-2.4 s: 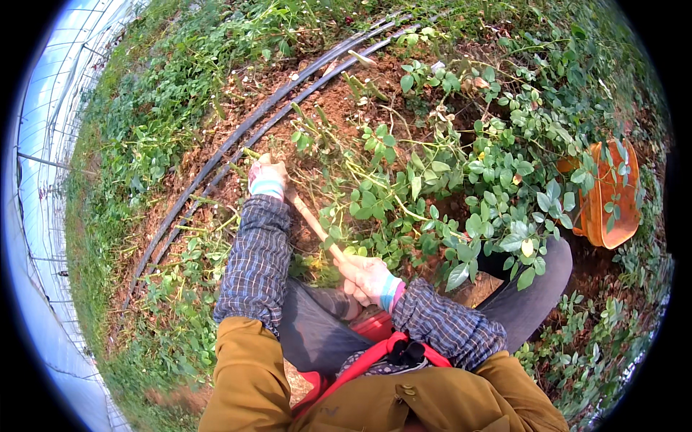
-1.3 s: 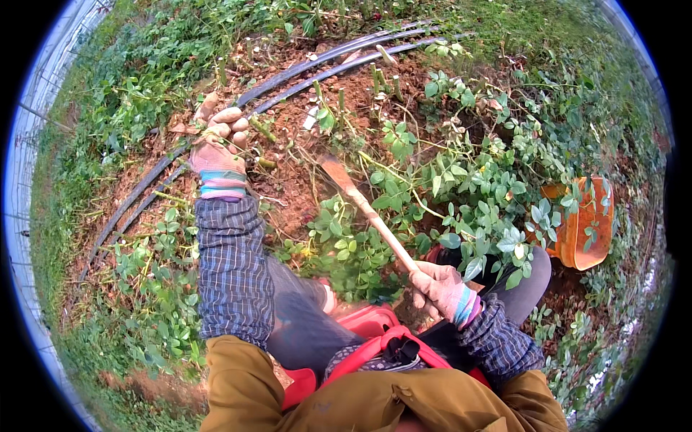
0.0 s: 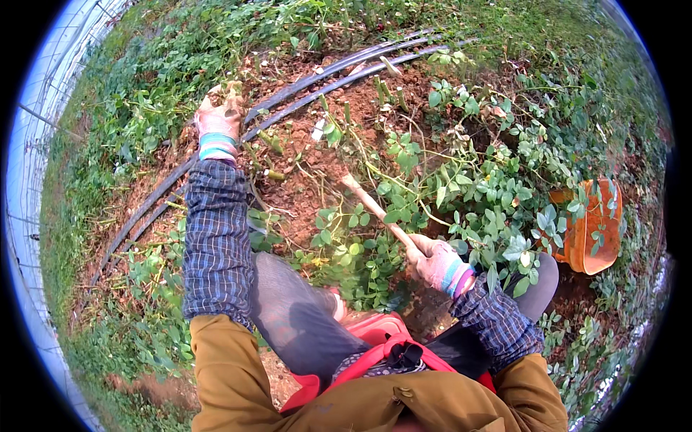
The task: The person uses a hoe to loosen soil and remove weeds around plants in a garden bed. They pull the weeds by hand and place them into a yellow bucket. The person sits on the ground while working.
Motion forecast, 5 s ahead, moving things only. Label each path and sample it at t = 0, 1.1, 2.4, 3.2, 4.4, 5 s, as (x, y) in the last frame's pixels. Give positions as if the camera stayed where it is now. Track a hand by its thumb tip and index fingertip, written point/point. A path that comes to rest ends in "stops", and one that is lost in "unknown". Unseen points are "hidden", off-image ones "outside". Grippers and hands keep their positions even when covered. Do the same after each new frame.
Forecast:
small wooden-handled hoe: (378, 213) (383, 207) (371, 227) (363, 183) (344, 231) (344, 231)
bunch of green weeds: (227, 95) hidden (262, 161) (247, 178) (253, 150) (252, 151)
left hand: (233, 95)/(231, 91) (283, 112)/(281, 106) (256, 161)/(251, 147) (249, 180)/(239, 163) (253, 155)/(249, 139) (254, 154)/(253, 137)
right hand: (408, 251)/(404, 244) (432, 255)/(412, 262) (372, 270)/(367, 267) (360, 220)/(358, 213) (376, 119)/(370, 100) (378, 129)/(366, 113)

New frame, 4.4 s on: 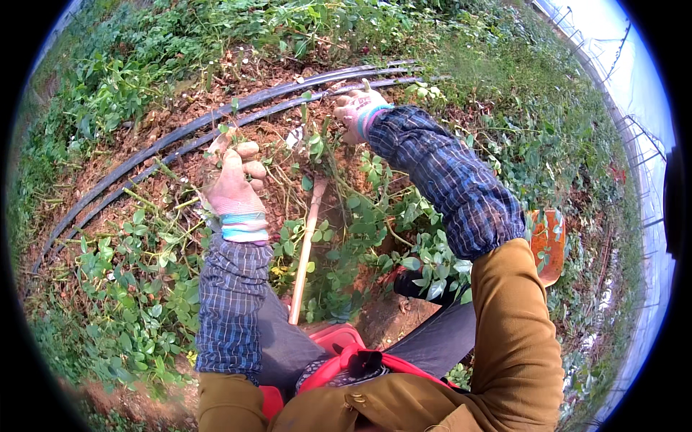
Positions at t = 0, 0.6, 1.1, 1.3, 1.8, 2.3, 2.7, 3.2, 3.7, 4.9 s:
bunch of green weeds: (229, 146) (228, 146) (220, 145) (217, 139) (196, 171) (193, 159) (198, 158) (234, 140) (225, 127) (172, 136)
left hand: (230, 150)/(226, 133) (231, 149)/(231, 132) (220, 148)/(219, 133) (221, 143)/(220, 131) (177, 154)/(185, 156) (175, 145)/(180, 140) (178, 145)/(186, 139) (222, 121)/(231, 136) (211, 118)/(223, 117) (153, 121)/(165, 115)
right hand: (345, 135)/(341, 116) (339, 145)/(329, 128) (311, 74)/(314, 74) (295, 49)/(299, 48) (277, 192)/(276, 168) (292, 164)/(291, 164) (269, 179)/(272, 177) (264, 143)/(260, 133) (321, 123)/(321, 117) (297, 181)/(294, 163)

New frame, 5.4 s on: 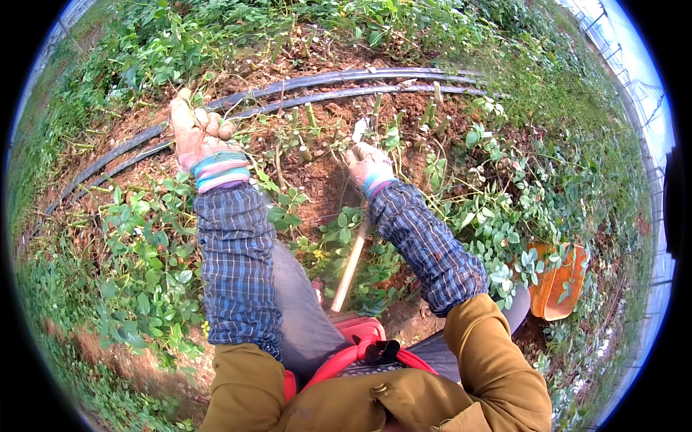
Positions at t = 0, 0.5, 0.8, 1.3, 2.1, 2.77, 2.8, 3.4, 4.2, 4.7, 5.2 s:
small wooden-handled hoe: (358, 246) (358, 246) (358, 246) (358, 246) (358, 246) (383, 243) (384, 245) (378, 188) (371, 229) (395, 232) (366, 192)
bunch of green weeds: (205, 113) (274, 98) (228, 98) (230, 100) (262, 120) (290, 114) (293, 114) (311, 116) (313, 106) (295, 103) (295, 112)
left hand: (175, 96)/(185, 89) (271, 80)/(276, 84) (236, 76)/(224, 89) (223, 79)/(228, 85) (242, 90)/(249, 96) (279, 83)/(282, 85) (280, 82)/(284, 83) (304, 87)/(305, 83) (299, 78)/(301, 74) (285, 81)/(286, 77) (286, 87)/(288, 85)
right hand: (348, 153)/(352, 156) (303, 113)/(298, 104) (334, 120)/(339, 108) (324, 135)/(325, 124) (305, 189)/(308, 151) (375, 260)/(365, 257) (380, 266)/(368, 261) (369, 223)/(362, 222) (379, 282)/(367, 274) (413, 275)/(395, 272) (377, 230)/(369, 232)

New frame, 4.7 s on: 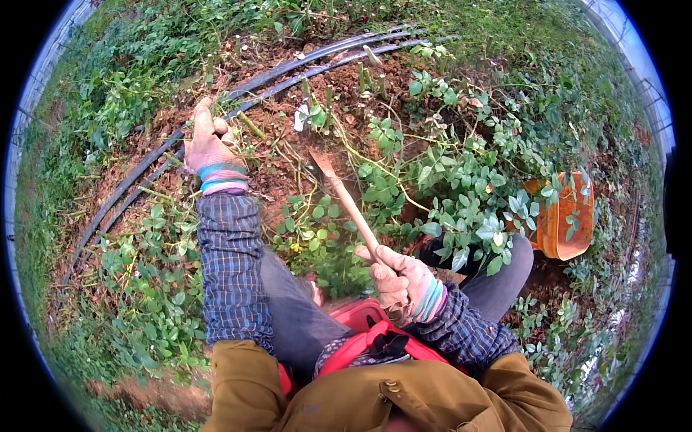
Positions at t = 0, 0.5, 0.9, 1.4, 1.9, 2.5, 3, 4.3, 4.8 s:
small wooden-handled hoe: (351, 208) (321, 177) (334, 196) (342, 184) (331, 172) (382, 194) (374, 186) (380, 200) (377, 184)
bunch of green weeds: (220, 119) (225, 126) (232, 120) (224, 115) (240, 130) (250, 123) hidden (305, 146) (302, 141)
small white scrap: (301, 118) (301, 118) (301, 118) (301, 118) (261, 97) (259, 104) (257, 109) stops
left hand: (202, 105)/(206, 99) (207, 109)/(212, 105) (207, 104)/(215, 98) (202, 99)/(211, 92) (224, 112)/(225, 118) (263, 110)/(260, 114) (318, 141)/(307, 136) (310, 152)/(298, 142) (320, 143)/(306, 143)
right hand: (383, 248)/(364, 248) (342, 211)/(336, 214) (362, 233)/(344, 239) (378, 220)/(367, 225) (358, 212)/(360, 203) (421, 230)/(419, 218) (404, 222)/(400, 215) (392, 233)/(386, 225) (403, 209)/(396, 211)

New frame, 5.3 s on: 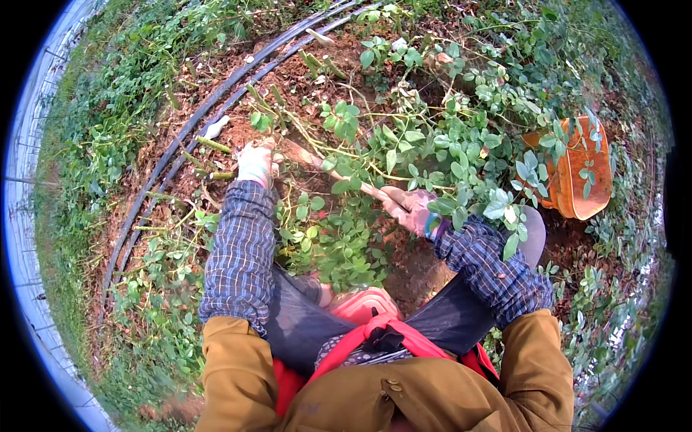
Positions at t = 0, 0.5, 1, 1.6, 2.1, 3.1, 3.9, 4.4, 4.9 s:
small wooden-handled hoe: (346, 176) (353, 203) (363, 209) (357, 203) (330, 197) (325, 168) (301, 191) (273, 149) (288, 176)
bunch of green weeds: (264, 146) (236, 152) (243, 152) (253, 152) (208, 170) (191, 167) (193, 149) (179, 159) (181, 164)
left hand: (274, 137)/(265, 138) (239, 141)/(235, 142) (308, 138)/(280, 137) (262, 142)/(259, 142) (187, 153)/(194, 149) (173, 161)/(170, 146) (181, 163)/(178, 146) (179, 164)/(173, 146) (175, 169)/(169, 151)
right hand: (388, 204)/(382, 190) (396, 253)/(386, 248) (405, 257)/(399, 248) (409, 256)/(393, 255) (351, 246)/(345, 240) (336, 211)/(334, 204) (357, 226)/(329, 233) (301, 167)/(294, 172) (319, 193)/(306, 200)

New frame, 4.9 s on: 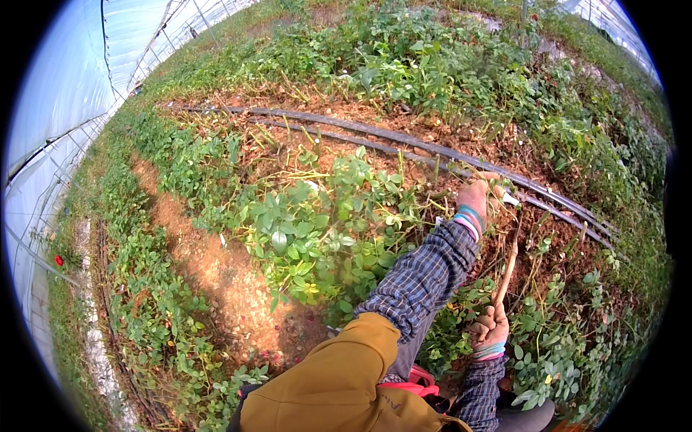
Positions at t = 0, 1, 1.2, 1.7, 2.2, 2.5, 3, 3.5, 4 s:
small wooden-handled hoe: (507, 275) (504, 294) (502, 294) (502, 291) stops
right hand: (504, 303)/(497, 297) (495, 338)/(483, 328) (493, 338)/(481, 328) (490, 336)/(477, 329) (487, 336)/(474, 329) (483, 333)/(471, 329) (479, 333)/(468, 331) (484, 332)/(467, 329) (485, 335)/(469, 330)

